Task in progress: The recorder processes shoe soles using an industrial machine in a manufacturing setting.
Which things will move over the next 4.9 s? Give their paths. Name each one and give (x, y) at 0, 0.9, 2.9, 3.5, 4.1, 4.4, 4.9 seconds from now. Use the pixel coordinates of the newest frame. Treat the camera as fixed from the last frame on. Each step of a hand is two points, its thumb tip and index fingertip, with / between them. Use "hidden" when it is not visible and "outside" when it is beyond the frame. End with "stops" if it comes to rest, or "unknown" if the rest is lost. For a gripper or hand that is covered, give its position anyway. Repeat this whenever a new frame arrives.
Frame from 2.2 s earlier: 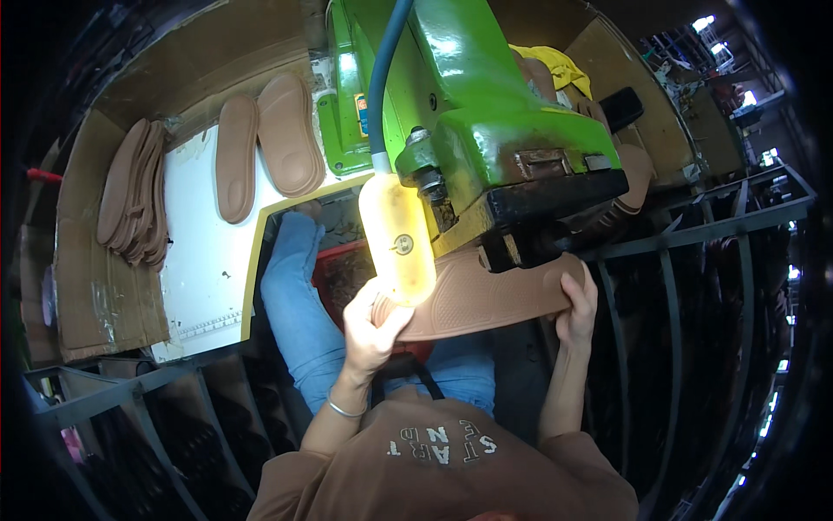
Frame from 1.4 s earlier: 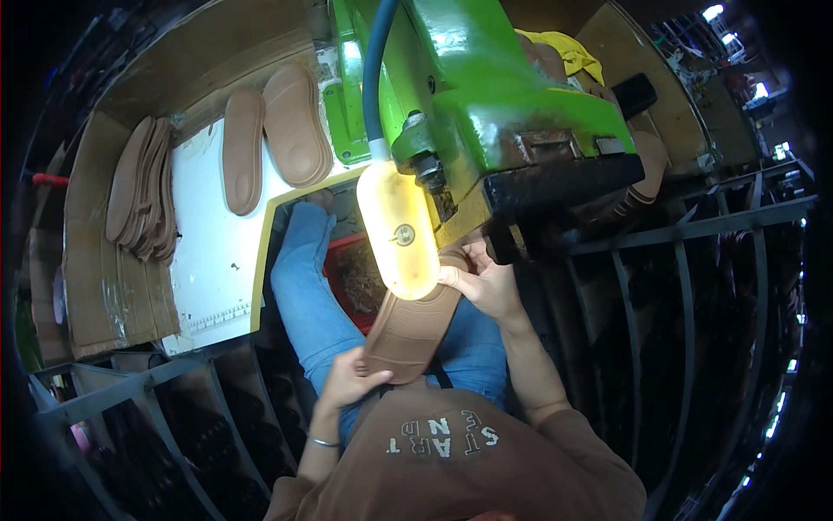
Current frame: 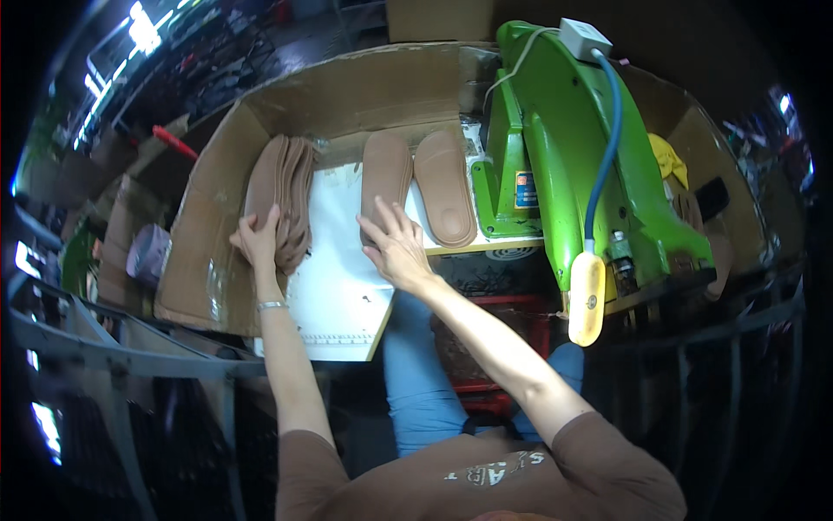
brown insole: (264, 193) (437, 346) (560, 349) (557, 371) (596, 375) (603, 352) (608, 358)
left hand: (276, 211)/(254, 216) (361, 364)/(335, 329) (504, 354)/(499, 328) (551, 358)/(550, 344) (552, 361)/(548, 338) (562, 350)/(558, 347) (572, 348)/(566, 335)
right hand: (376, 254)/(373, 220) (522, 346)/(517, 345) (628, 336)/(633, 320) (566, 338)/(571, 319) (633, 404)/(635, 391) (663, 333)/(662, 325) (671, 351)/(670, 346)

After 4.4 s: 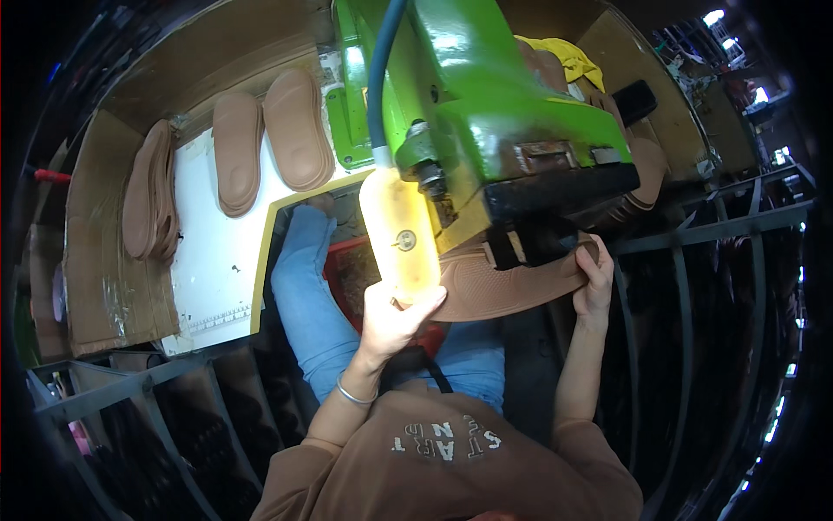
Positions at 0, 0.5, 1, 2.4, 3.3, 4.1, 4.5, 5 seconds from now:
brown insole: (497, 287) (508, 291) (392, 306) (316, 323) (294, 128) stops
brown insole: (144, 190) (144, 190) (144, 190) (144, 190) (308, 298) (460, 330) (511, 300) (430, 288)
left hand: (442, 291)/(438, 287) (457, 285)/(449, 270) (311, 314)/(302, 288) (179, 298)/(186, 291) (341, 367)/(302, 345) (449, 278)/(447, 277) (452, 290)/(444, 266) (358, 301)/(348, 272)
right hand: (581, 251)/(579, 242) (595, 271)/(593, 265) (488, 254)/(488, 224) (397, 275)/(384, 267) (309, 311)/(309, 273) (467, 388)/(463, 366) (581, 300)/(585, 283) (530, 233)/(533, 201)

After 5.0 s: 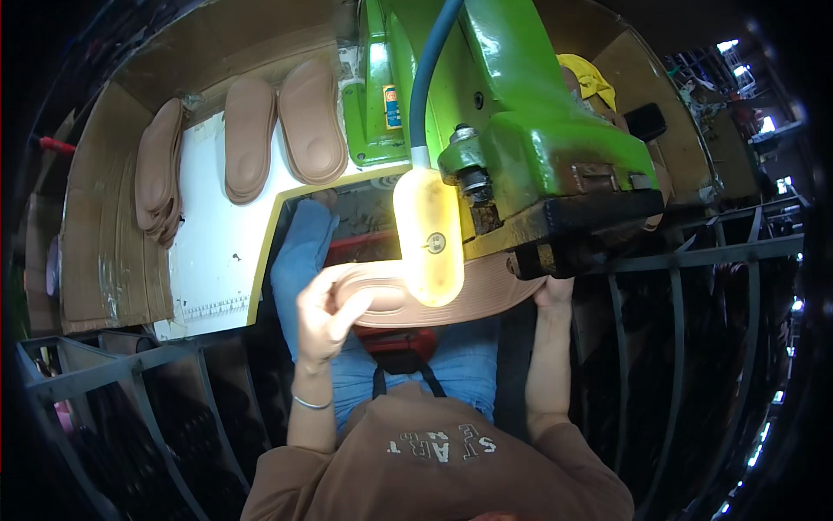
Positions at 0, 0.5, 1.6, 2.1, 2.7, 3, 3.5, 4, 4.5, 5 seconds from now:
brown insole: (442, 292) (400, 316) (445, 323) (492, 311) (403, 310) (396, 319) (451, 297) (407, 325) (390, 317) (249, 134)
left hand: (366, 299)/(358, 268) (321, 343)/(316, 326) (453, 291)/(449, 274) (451, 300)/(439, 268) (319, 318)/(311, 296) (326, 343)/(313, 334) (394, 301)/(386, 281) (343, 361)/(330, 351) (321, 333)/(312, 317) (177, 187)/(151, 187)
right hand: (538, 246)/(543, 215) (476, 273)/(486, 242) (456, 298)/(470, 261) (549, 347)/(545, 335) (495, 268)/(492, 239) (466, 270)/(474, 245) (554, 241)/(546, 239) (454, 274)/(473, 235) (454, 291)/(465, 274) (263, 210)/(264, 207)

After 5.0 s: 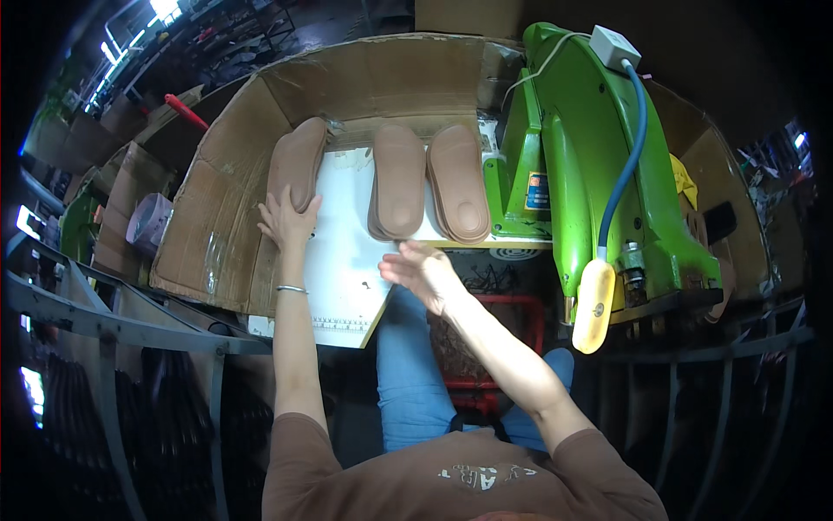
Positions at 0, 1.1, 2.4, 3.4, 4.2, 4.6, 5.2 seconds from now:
brown insole: (297, 167) (551, 382) (511, 373) (597, 373) (608, 373) (583, 362) (616, 361)
left hand: (309, 202)/(281, 192) (571, 350)/(569, 340) (436, 402)/(441, 379) (552, 359)/(549, 336) (578, 351)/(569, 342) (536, 349)/(531, 334) (581, 346)/(574, 331)
right hand: (406, 250)/(400, 247) (506, 442)/(511, 416) (573, 346)/(580, 327) (652, 372)/(653, 364) (663, 378)/(663, 367) (661, 327)/(661, 317) (681, 355)/(681, 342)

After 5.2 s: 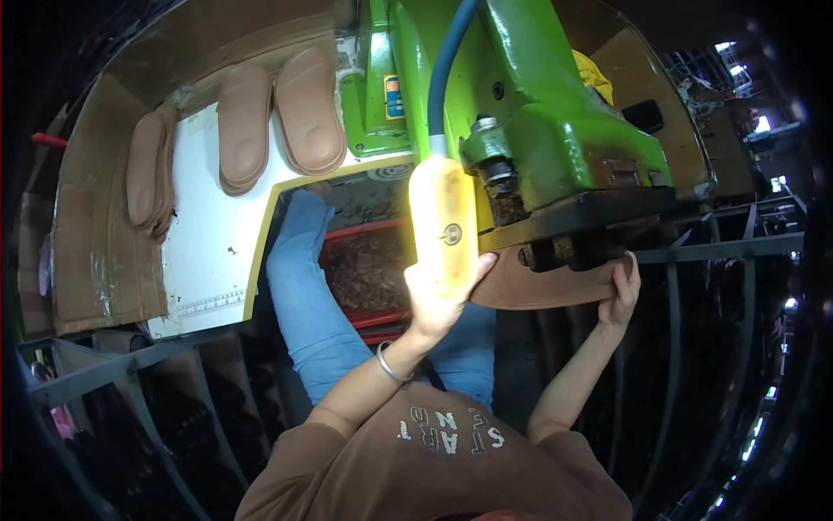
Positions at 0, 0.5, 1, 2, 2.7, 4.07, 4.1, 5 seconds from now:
brown insole: (536, 280) (446, 290) (396, 316) (437, 329) (413, 323) (474, 309) (473, 308) (319, 213)
left hand: (486, 269)/(474, 252) (367, 281)/(360, 262) (318, 342)/(305, 336) (432, 312)/(423, 297) (413, 315)/(402, 292) (475, 280)/(454, 264) (473, 276)/(451, 260) (190, 217)/(178, 206)
right hand: (618, 266)/(617, 251) (549, 238)/(549, 211) (446, 279)/(457, 253) (446, 276)/(451, 266) (439, 281)/(439, 269) (454, 367)/(453, 355) (453, 368)/(451, 356) (384, 300)/(375, 278)

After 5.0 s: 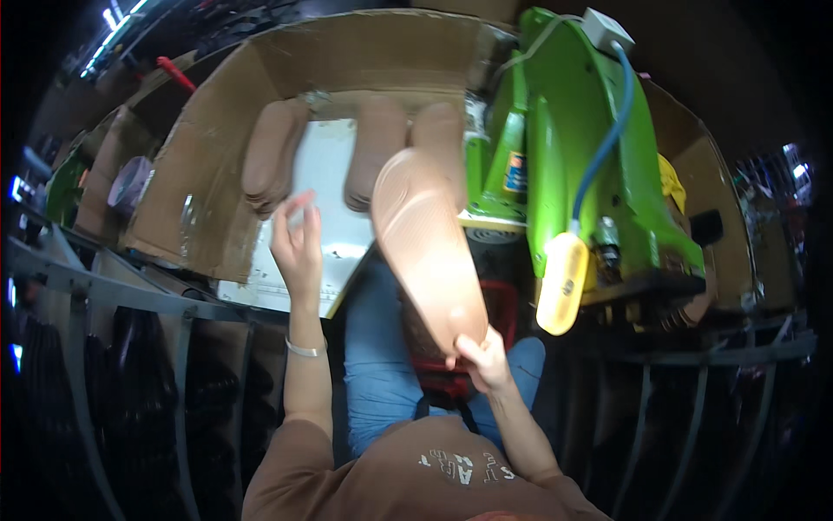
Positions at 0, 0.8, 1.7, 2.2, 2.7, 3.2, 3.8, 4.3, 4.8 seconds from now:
brown insole: (427, 250) (436, 159) stops
brown insole: (269, 150) (419, 353) (548, 376) (553, 341) (466, 351) (512, 364) (565, 363) (529, 351) (572, 357)
left hand: (317, 211)/(303, 197) (386, 395)/(375, 317) (529, 344)/(530, 330) (497, 332)/(495, 308) (381, 348)/(381, 325) (523, 337)/(522, 322) (520, 349)/(518, 324) (499, 347)/(494, 323) (535, 335)/(532, 323)
right hand: (461, 340)/(455, 320) (502, 354)/(497, 328) (560, 431)/(564, 410) (625, 320)/(627, 309) (544, 328)/(551, 313) (520, 358)/(534, 334) (606, 392)/(607, 383) (585, 367)/(586, 359) (612, 386)/(609, 383)

